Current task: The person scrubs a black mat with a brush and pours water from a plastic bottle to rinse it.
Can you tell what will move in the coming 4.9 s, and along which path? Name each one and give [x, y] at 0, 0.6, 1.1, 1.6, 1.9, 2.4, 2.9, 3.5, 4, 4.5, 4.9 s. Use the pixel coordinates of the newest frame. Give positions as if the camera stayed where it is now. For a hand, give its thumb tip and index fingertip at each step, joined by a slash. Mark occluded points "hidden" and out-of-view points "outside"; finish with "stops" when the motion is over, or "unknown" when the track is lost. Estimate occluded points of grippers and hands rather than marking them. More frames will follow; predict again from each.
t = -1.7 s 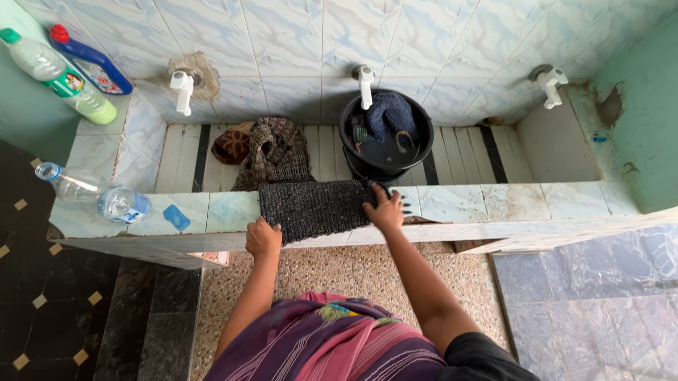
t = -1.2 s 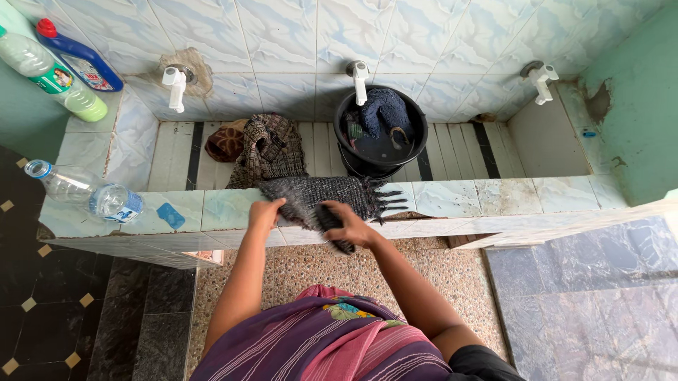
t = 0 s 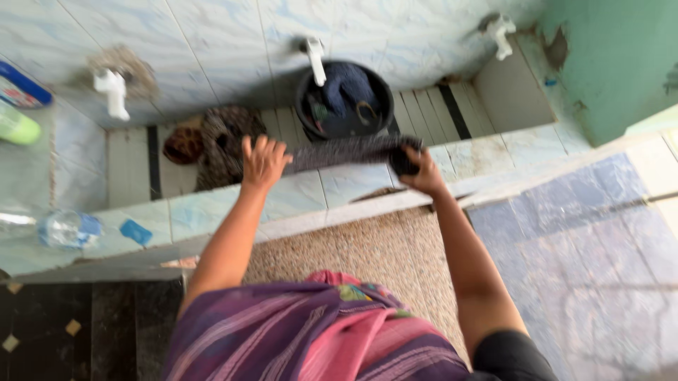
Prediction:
black woven mat: [341, 153] [338, 191] [338, 188] [330, 182] [346, 183] [350, 185] [340, 188] [345, 187] [346, 192] [351, 185] [351, 185]
black scrub brush: [403, 160] [421, 213] [298, 205] [396, 168] [298, 193] [313, 177] [394, 165] [408, 158] [330, 178] [296, 198] [290, 193]
left hand: [289, 161]/[279, 154] [292, 230]/[286, 221] [277, 215]/[270, 203] [273, 210]/[269, 200] [285, 215]/[277, 206] [292, 220]/[282, 207] [293, 222]/[283, 209] [296, 224]/[285, 207] [291, 227]/[282, 210] [290, 231]/[294, 221] [291, 225]/[292, 220]
right hand: [398, 184]/[401, 147] [420, 228]/[409, 208] [298, 220]/[294, 196] [382, 174]/[394, 162] [301, 209]/[299, 185] [310, 191]/[311, 172] [370, 172]/[382, 158] [387, 168]/[398, 152] [332, 200]/[319, 183] [305, 213]/[286, 199] [302, 202]/[283, 193]

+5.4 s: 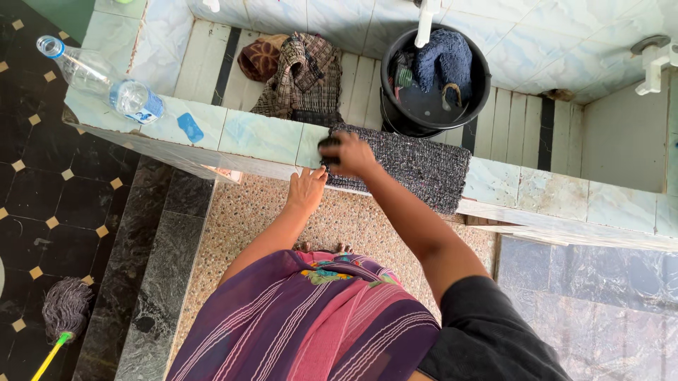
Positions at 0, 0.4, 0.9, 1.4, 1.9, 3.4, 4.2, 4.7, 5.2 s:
black scrub brush: [331, 149] [355, 128] [442, 168] [392, 176] [359, 174] [394, 186] [450, 184] [353, 186] [437, 203]
left hand: [320, 183]/[323, 177] [319, 184]/[322, 178] [317, 182]/[317, 179] [323, 172]/[322, 173] [322, 183]/[320, 176] [375, 176]/[389, 160] [337, 170]/[342, 153] [335, 177]/[342, 159] [333, 200]/[344, 175]
right hand: [334, 167]/[324, 148] [340, 138]/[338, 128] [419, 169]/[436, 155] [377, 193]/[386, 171] [350, 186]/[362, 163] [382, 198]/[395, 177] [429, 192]/[442, 173] [353, 201]/[364, 174] [421, 210]/[439, 195]

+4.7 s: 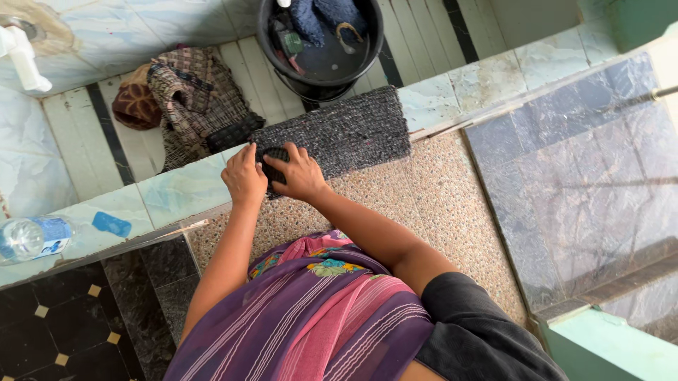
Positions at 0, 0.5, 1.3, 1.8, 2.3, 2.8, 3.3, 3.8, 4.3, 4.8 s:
black scrub brush: [276, 164] [363, 129] [288, 166] [352, 121] [404, 101] [310, 130] [290, 144] [308, 148] [362, 139] [301, 135]
left hand: [259, 165]/[253, 145] [273, 184]/[267, 157] [274, 179]/[268, 155] [278, 183]/[269, 158] [280, 185]/[270, 161] [280, 185]/[271, 161] [280, 185]/[270, 161] [279, 183]/[271, 161] [271, 167]/[270, 167] [270, 177]/[265, 169]
right hand: [286, 178]/[279, 148] [353, 145]/[360, 121] [291, 182]/[282, 154] [344, 136]/[345, 109] [389, 118]/[399, 91] [310, 154]/[304, 122] [301, 150]/[289, 133] [296, 170]/[301, 142] [342, 152]/[355, 131] [304, 157]/[293, 138]

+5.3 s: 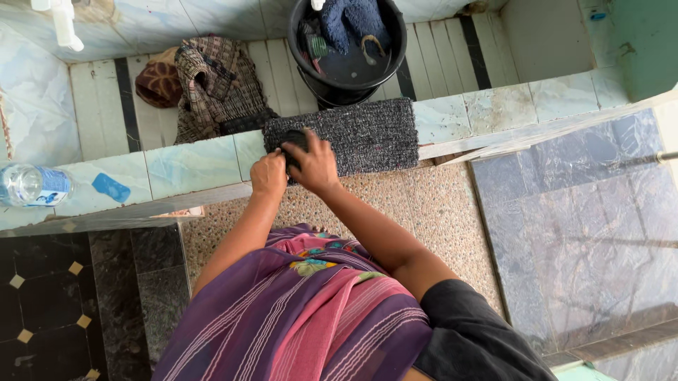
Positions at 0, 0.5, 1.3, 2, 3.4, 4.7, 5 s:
black scrub brush: [293, 146] [375, 112] [326, 127] [328, 139] [294, 136] [306, 144] [422, 114]
left hand: [280, 168]/[281, 157] [285, 175]/[281, 159] [288, 178]/[285, 157] [279, 167]/[275, 150] [273, 171]/[266, 151] [290, 172]/[283, 153] [291, 173]/[283, 152]
right hand: [300, 161]/[295, 137] [363, 127]/[373, 104] [322, 144]/[323, 120] [327, 156]/[325, 130] [294, 162]/[284, 136] [308, 163]/[303, 138] [400, 130]/[408, 108]

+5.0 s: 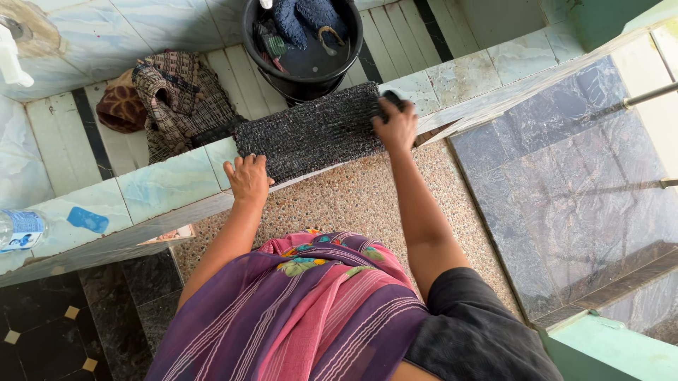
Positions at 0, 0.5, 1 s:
black scrub brush: [391, 105] [309, 121] [259, 134]
right hand: [372, 123]/[376, 101] [305, 148]/[301, 126] [267, 154]/[262, 131]

